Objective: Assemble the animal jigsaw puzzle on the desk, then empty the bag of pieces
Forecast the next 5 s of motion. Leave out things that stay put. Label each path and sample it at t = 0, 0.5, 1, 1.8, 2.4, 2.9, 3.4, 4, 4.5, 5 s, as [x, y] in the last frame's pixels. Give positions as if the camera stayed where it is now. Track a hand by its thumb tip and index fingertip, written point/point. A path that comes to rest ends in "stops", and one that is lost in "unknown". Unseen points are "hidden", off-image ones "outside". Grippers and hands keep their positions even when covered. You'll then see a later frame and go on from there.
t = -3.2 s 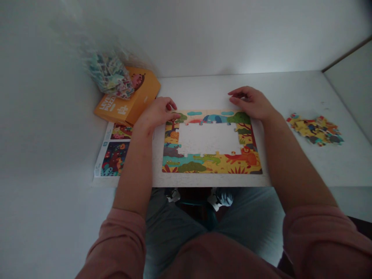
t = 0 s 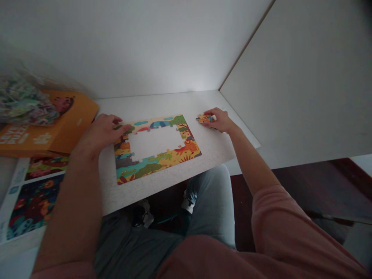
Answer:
orange tiger puzzle piece: [202, 119] [157, 112] [144, 126] [137, 140] stops
blue elephant puzzle piece: hidden [169, 111] [162, 123] [163, 119] [166, 123] [167, 121] [165, 123] [164, 125] [162, 128] [157, 136]
left hand: [127, 125]/[122, 126] [142, 128]/[132, 113] [149, 136]/[144, 121] [139, 149]/[134, 135] [135, 139]/[125, 132] [139, 142]/[125, 131] [136, 130]/[124, 130] [131, 129]/[124, 129] stops
right hand: [202, 124]/[203, 117] [161, 121]/[158, 106] [150, 134]/[147, 115] [155, 126]/[155, 115] [160, 127]/[159, 122] [162, 127]/[164, 117] [165, 129]/[160, 117] [160, 133]/[160, 122] [163, 136]/[161, 125] [161, 142]/[158, 134]

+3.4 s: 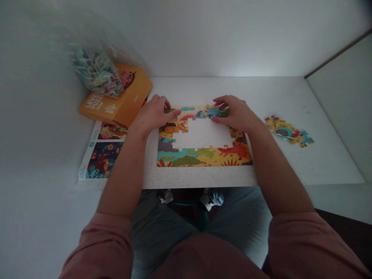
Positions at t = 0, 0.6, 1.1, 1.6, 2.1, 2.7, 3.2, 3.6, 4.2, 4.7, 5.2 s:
blue elephant puzzle piece: [212, 112] [210, 114] [208, 117] [200, 125] [199, 126] [207, 123] stops
gray hippo puzzle piece: [283, 132] [283, 132] [283, 132] [283, 132] [283, 132] [283, 132] [283, 132] [283, 132] [282, 129] [281, 128] [207, 113]
right hand: [211, 119]/[209, 103] [204, 122]/[206, 110] [207, 126]/[207, 113] [203, 132]/[201, 123] [201, 136]/[199, 125] [208, 132]/[208, 121] [208, 132]/[204, 122] [208, 131]/[205, 122] [264, 114]/[265, 101] [268, 132]/[277, 121] [203, 125]/[210, 104]

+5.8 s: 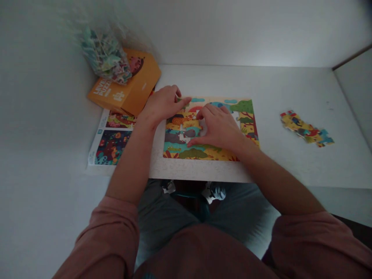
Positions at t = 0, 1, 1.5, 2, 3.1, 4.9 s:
right hand: [186, 142]/[192, 121] [197, 138]/[196, 128] [197, 139]/[195, 128] [194, 138]/[191, 128] [193, 146]/[187, 143] [278, 127]/[292, 121]

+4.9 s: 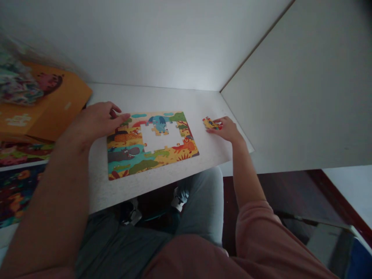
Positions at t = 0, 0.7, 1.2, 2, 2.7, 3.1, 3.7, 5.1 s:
zebra legs puzzle piece: [216, 125] [206, 121] [158, 130] [163, 133] [152, 145] stops
left hand: [128, 116]/[119, 117] [131, 119]/[122, 116] [131, 121]/[125, 119] [128, 120]/[124, 119] [130, 120]/[123, 117] [135, 120]/[126, 115] [131, 120]/[125, 117] [130, 121]/[122, 119]
right hand: [206, 130]/[212, 124] [203, 125]/[204, 118] [157, 134]/[148, 127] [169, 142]/[160, 128] [155, 153]/[154, 140] [154, 150]/[150, 139] [149, 151]/[147, 142] unknown

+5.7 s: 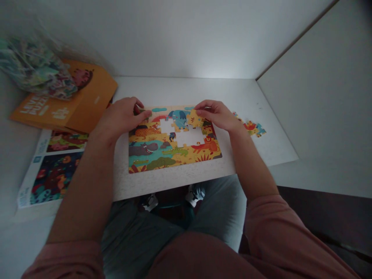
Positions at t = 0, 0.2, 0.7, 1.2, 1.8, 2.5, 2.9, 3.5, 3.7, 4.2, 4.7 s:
yellow grass puzzle piece: [195, 119] [193, 119] [193, 120] [191, 118] [190, 120] [183, 136] stops
right hand: [193, 114]/[193, 113] [193, 114]/[194, 112] [192, 116]/[192, 109] [192, 119]/[187, 109] [192, 117]/[194, 113] [186, 136]/[193, 127] [186, 136]/[191, 129] [184, 139]/[190, 131] [184, 138]/[190, 132] [184, 139]/[180, 133] [182, 139]/[179, 131]

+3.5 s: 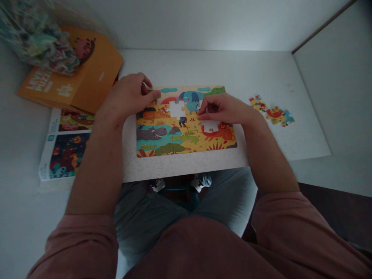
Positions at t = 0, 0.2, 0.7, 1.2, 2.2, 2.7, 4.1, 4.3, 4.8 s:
zebra head puzzle piece: [257, 102] [257, 102] [257, 102] [257, 102] [257, 102] [257, 102] [244, 103] [247, 100] [183, 94]
left hand: [158, 94]/[151, 90] [158, 94]/[152, 90] [157, 94]/[151, 90] [157, 94]/[150, 89] [157, 94]/[150, 90] [157, 93]/[150, 90] [159, 88]/[151, 88] [159, 88]/[152, 89] [155, 85]/[150, 87]
right hand: [195, 124]/[201, 116] [195, 124]/[201, 116] [194, 124]/[190, 117] [193, 124]/[190, 115] [192, 125]/[197, 118] [199, 110]/[201, 106] [241, 107]/[253, 103] [245, 101]/[249, 94] [184, 100]/[189, 91]

